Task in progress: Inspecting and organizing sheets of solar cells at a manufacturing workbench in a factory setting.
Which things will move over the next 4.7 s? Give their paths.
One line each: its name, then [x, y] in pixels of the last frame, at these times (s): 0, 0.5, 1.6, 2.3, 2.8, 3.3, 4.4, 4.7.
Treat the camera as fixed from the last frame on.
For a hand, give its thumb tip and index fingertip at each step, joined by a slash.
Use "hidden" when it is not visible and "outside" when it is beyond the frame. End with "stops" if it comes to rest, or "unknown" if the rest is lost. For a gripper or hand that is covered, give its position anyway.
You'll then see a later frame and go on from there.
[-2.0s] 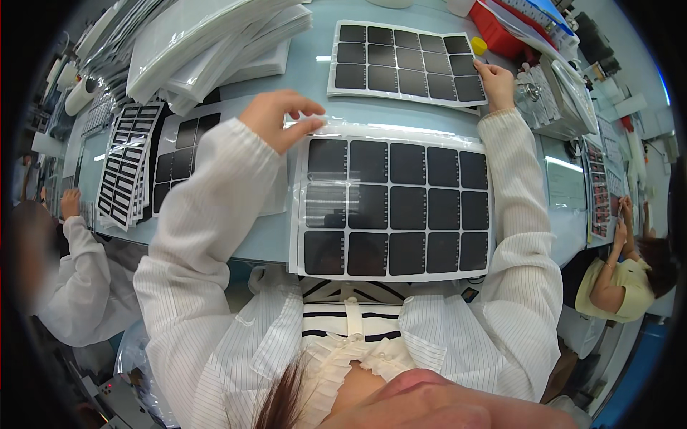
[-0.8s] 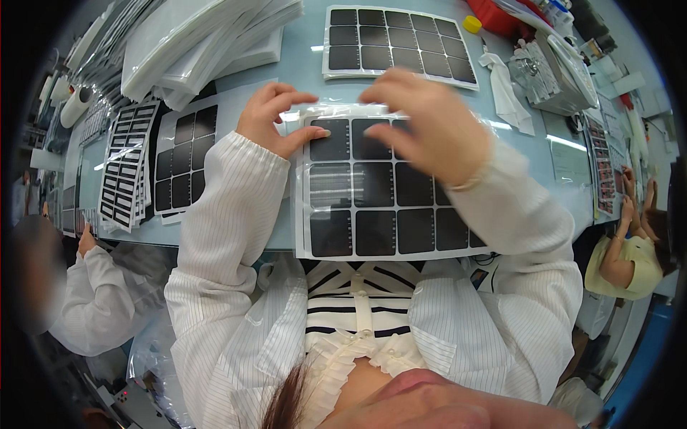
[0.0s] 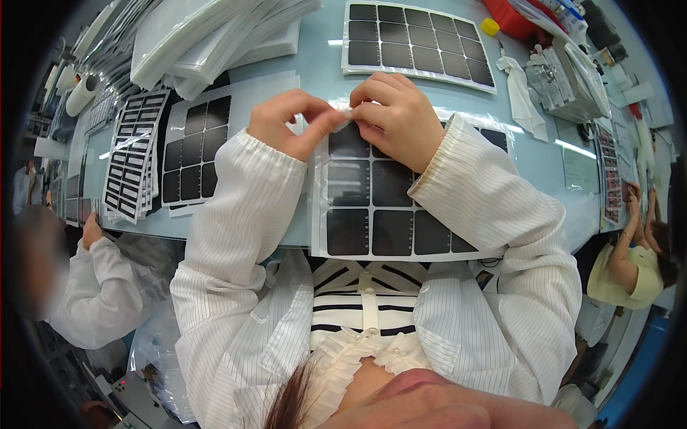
white sheet of dark square cells: [419, 189] [419, 189] [440, 179] [438, 179] [469, 184] [448, 183] [433, 193] [431, 198]
clear protective film: [406, 187] [394, 175] [570, 229] [569, 224] hidden hidden hidden hidden
left hand: [336, 122]/[329, 117] [323, 107]/[310, 123] [307, 112]/[291, 127] [295, 111]/[282, 129] [316, 157]/[300, 162] [329, 160]/[315, 167] [299, 162]/[283, 172] [301, 165]/[285, 175]
right hand: [366, 119]/[361, 112] [422, 168]/[423, 164] [610, 219]/[608, 215] [563, 182]/[587, 171] [511, 180]/[506, 180] [527, 181]/[524, 190] [540, 205]/[536, 217] [545, 204]/[543, 218]

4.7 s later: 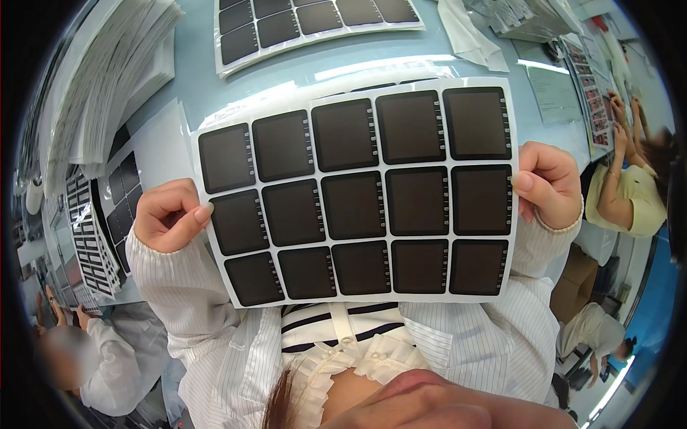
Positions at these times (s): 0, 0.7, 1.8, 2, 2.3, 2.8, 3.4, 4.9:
white sheet of dark square cells: [353, 205] [359, 210] [352, 189] [350, 185] [346, 172] [337, 162] [339, 159] [352, 155]
left hand: [204, 211]/[195, 226] [214, 212]/[204, 227] [199, 192]/[192, 214] [196, 191]/[187, 213] [187, 179]/[184, 203] [185, 174]/[182, 197] [187, 174]/[184, 198] [208, 173]/[214, 193]
right hand: [518, 174]/[519, 189] [541, 175]/[537, 188] [534, 132]/[529, 151] [524, 131]/[521, 153] [511, 112]/[507, 136] [497, 96]/[489, 118] [502, 91]/[498, 107] unknown

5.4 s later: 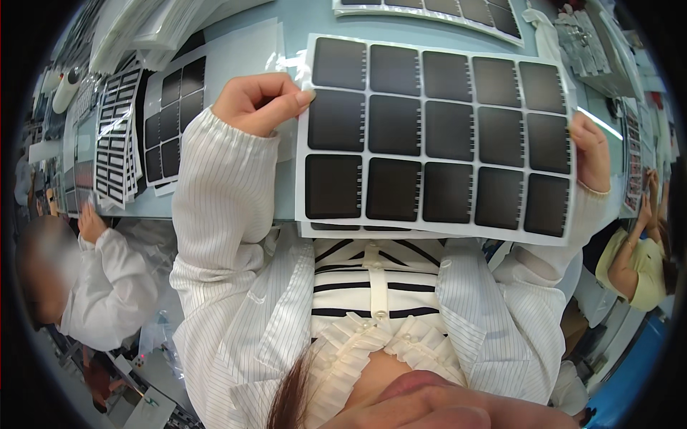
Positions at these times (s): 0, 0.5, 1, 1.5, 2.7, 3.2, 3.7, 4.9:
white sheet of dark square cells: [449, 131] [456, 130] [505, 90] [515, 93] outside outside outside outside
left hand: [307, 97]/[298, 117] [308, 122]/[285, 134] [268, 92]/[252, 101] [263, 91]/[251, 97] outside outside outside [329, 117]/[321, 50]
right hand: [575, 123]/[572, 134] [551, 141]/[547, 147] [593, 147]/[591, 146] [601, 148]/[597, 147] [647, 99]/[638, 92] outside outside/[515, 1] [440, 99]/[431, 48]

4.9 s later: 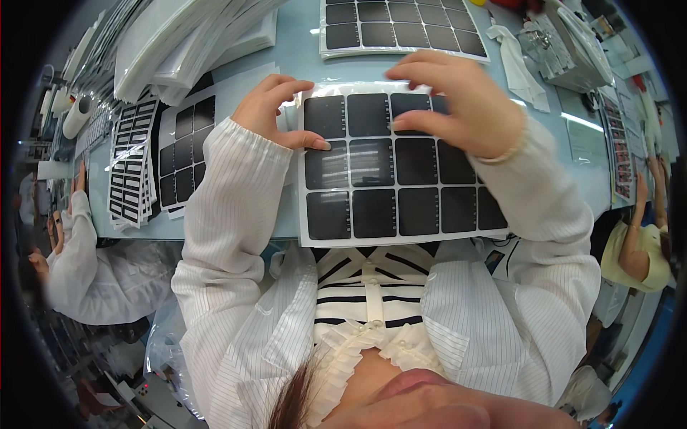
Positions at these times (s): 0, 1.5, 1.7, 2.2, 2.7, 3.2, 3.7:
white sheet of dark square cells: [415, 161] [415, 165] [413, 165] [422, 166] [424, 173] [437, 175] [420, 184]
clear protective film: [406, 161] [605, 290] [604, 291] [573, 201] hidden hidden hidden
left hand: [320, 147]/[309, 91] [307, 106]/[285, 124] [301, 104]/[279, 124] [289, 118]/[277, 140] [303, 168]/[292, 170] [320, 171]/[309, 173] [290, 169]/[273, 179]
right hand: [407, 122]/[396, 80] [659, 289]/[654, 288] [659, 261]/[656, 262] [595, 173]/[616, 163] [520, 170]/[518, 163] [534, 176]/[531, 177] [536, 190]/[538, 202]

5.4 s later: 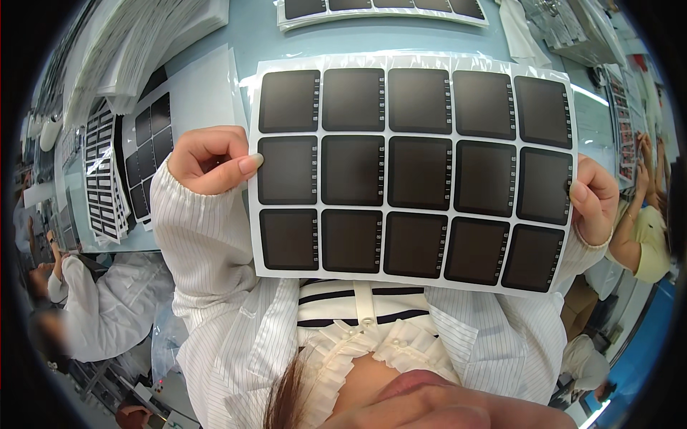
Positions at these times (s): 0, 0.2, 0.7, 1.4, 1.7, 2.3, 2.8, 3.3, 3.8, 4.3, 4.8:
white sheet of dark square cells: [420, 173] [415, 170] [405, 158] [404, 155] [402, 156] [395, 146] [395, 146] [399, 149] [400, 150] [403, 158] [405, 160]
left hand: [254, 166]/[236, 181] [244, 162]/[230, 180] [229, 153]/[218, 170] [220, 159]/[215, 172] [217, 162]/[211, 176] [275, 163]/[254, 165] [317, 197]/[280, 184] [315, 199]/[279, 184] [321, 200]/[285, 181] [305, 187]/[289, 163] [299, 211]/[288, 166]
right hand: [578, 182]/[571, 199] [575, 172]/[568, 190] [568, 165]/[564, 183] [573, 169]/[569, 186] [572, 170]/[570, 186] [526, 140]/[530, 158] [529, 138]/[533, 161] [531, 139]/[533, 161] [534, 141]/[534, 163] [532, 149]/[536, 166] [532, 149]/[536, 166]

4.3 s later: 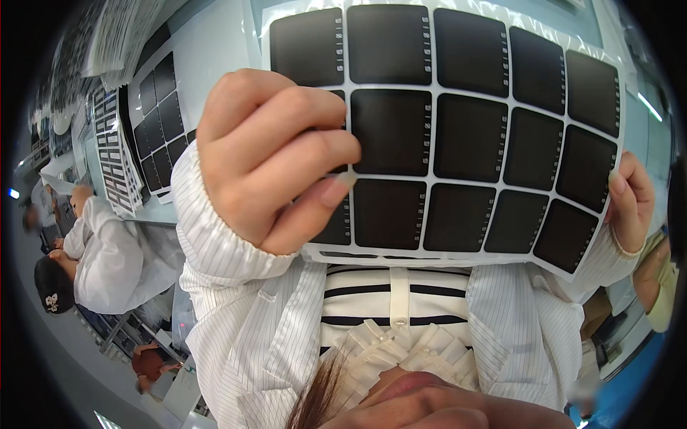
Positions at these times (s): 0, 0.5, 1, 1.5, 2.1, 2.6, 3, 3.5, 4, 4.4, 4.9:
white sheet of dark square cells: [470, 138] [471, 141] [476, 141] [465, 133] [464, 150] [460, 147] [468, 124] [474, 116] [484, 105] [489, 105] [493, 107]
left hand: [350, 190]/[329, 145] [340, 230]/[327, 151] [334, 228]/[291, 166] [261, 116]/[250, 131] [231, 132]/[219, 156] [211, 134]/[203, 152] [206, 116]/[203, 139] [213, 110]/[210, 135] [233, 95]/[237, 120] [234, 94]/[235, 122] [242, 92]/[238, 126]
right hand: [616, 176]/[613, 194] [617, 177]/[613, 194] [615, 174]/[613, 197] [609, 164]/[604, 182] [622, 183]/[614, 200] [619, 187]/[609, 202] [632, 162]/[617, 175] [643, 148]/[631, 164] [650, 143]/[645, 151] stops

